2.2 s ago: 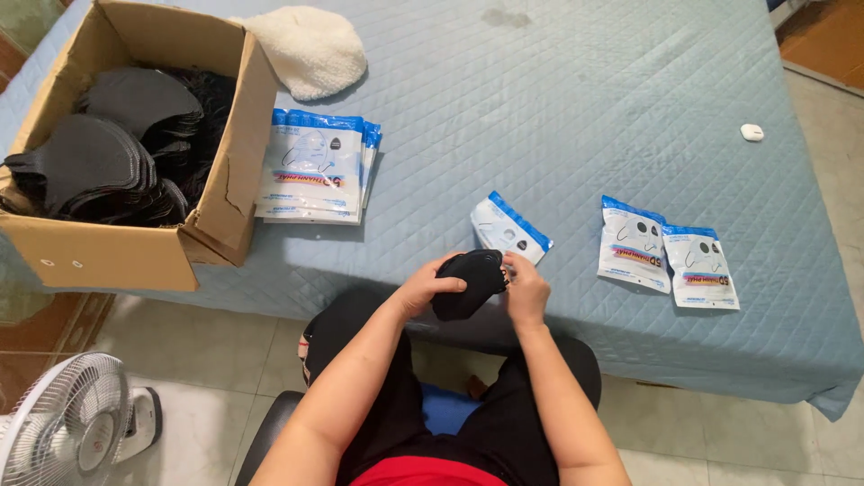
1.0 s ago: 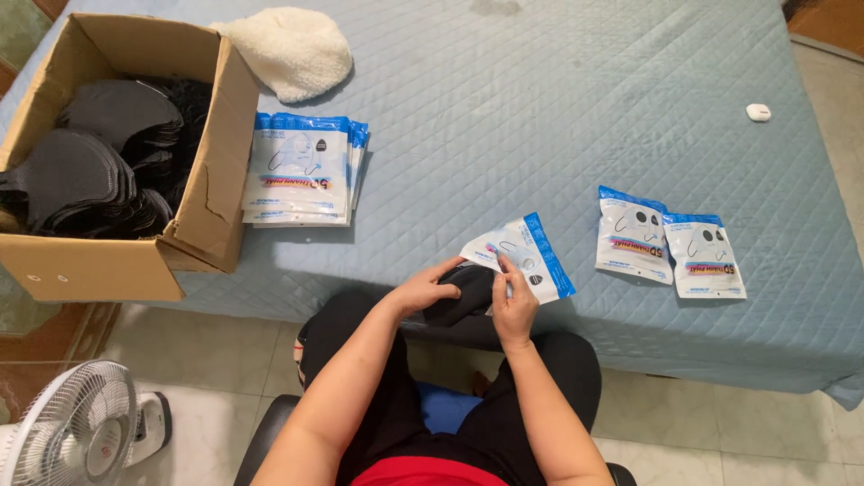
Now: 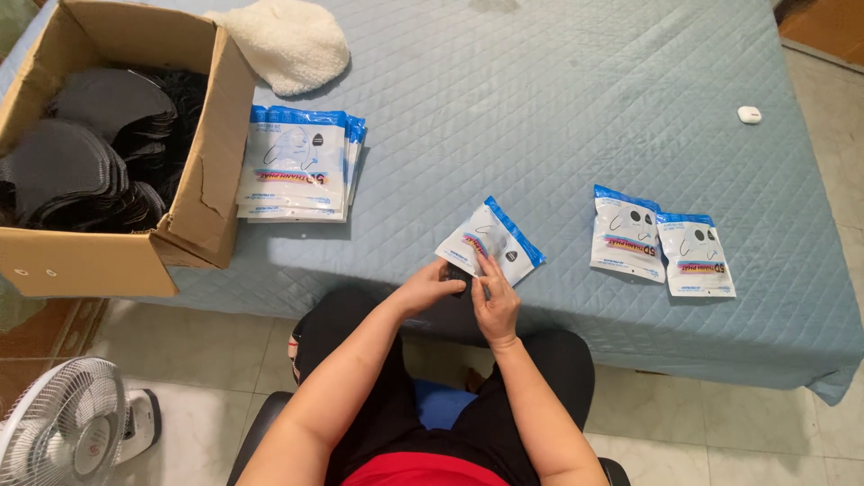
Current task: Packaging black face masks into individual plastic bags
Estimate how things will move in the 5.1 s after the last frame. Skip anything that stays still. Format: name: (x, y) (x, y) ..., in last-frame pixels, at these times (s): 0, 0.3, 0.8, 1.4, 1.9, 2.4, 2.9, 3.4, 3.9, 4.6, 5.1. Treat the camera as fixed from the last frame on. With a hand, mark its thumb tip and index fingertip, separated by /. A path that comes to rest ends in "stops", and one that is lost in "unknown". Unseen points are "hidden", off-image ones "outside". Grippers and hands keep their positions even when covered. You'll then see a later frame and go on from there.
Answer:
white and blue plastic mask bag: (490, 244) (484, 245) (486, 239) (477, 241) (497, 256) (487, 270) (486, 273) (480, 273) (548, 224) (563, 212) (562, 215)
left hand: (471, 286)/(469, 257) (463, 275)/(456, 275) (454, 268)/(455, 262) (448, 258)/(445, 256) (460, 256)/(452, 257) (455, 252)/(448, 260) (450, 255)/(439, 264) (444, 247)/(431, 257) (428, 237)/(427, 245) stops
right hand: (474, 276)/(475, 283) (459, 283)/(463, 286) (472, 280)/(473, 278) (508, 281)/(531, 263) (517, 274)/(522, 265) (514, 276)/(508, 283) (515, 275)/(509, 283) (503, 277)/(499, 288) (554, 247)/(559, 245) (570, 234)/(571, 239) (522, 266)/(519, 260)

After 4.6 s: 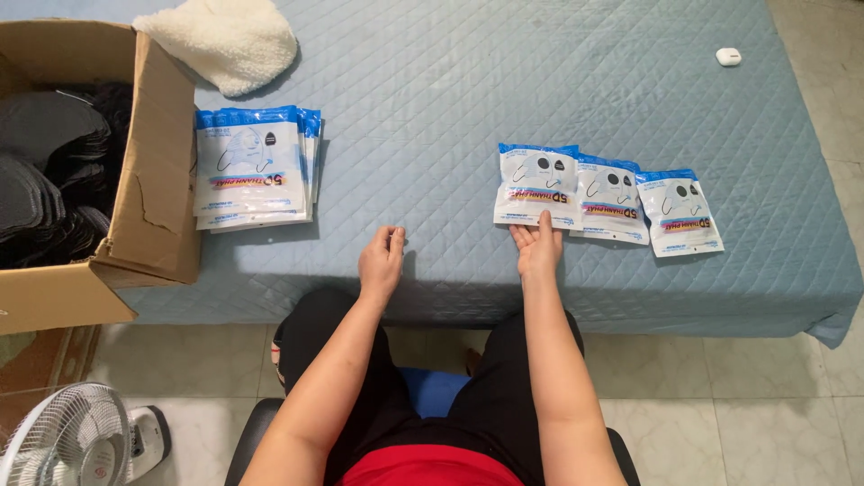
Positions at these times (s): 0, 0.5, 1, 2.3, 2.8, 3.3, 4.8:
left hand: (400, 230)/(401, 237) (403, 233)/(403, 238) (407, 241)/(406, 241) (405, 243)/(405, 240) (407, 244)/(407, 241) (407, 244)/(407, 242) outside
right hand: (549, 208)/(551, 212) (502, 246)/(499, 240) (493, 247)/(487, 244) stops

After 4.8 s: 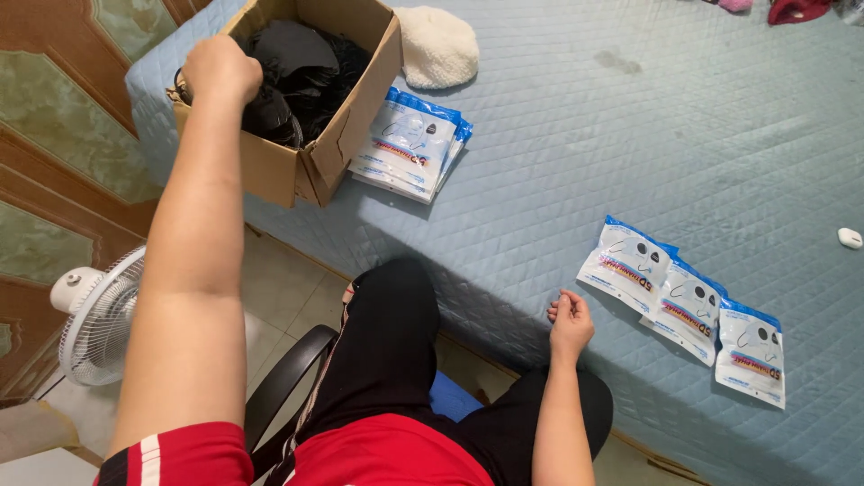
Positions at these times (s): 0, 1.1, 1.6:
bunch of black face masks with ear loops: (254, 105) (565, 262) (531, 252)
left hand: (241, 65)/(232, 69) (544, 271)/(573, 259) (520, 277)/(539, 271)
right hand: (567, 295)/(563, 291) (578, 309)/(544, 307) (670, 333)/(715, 314)

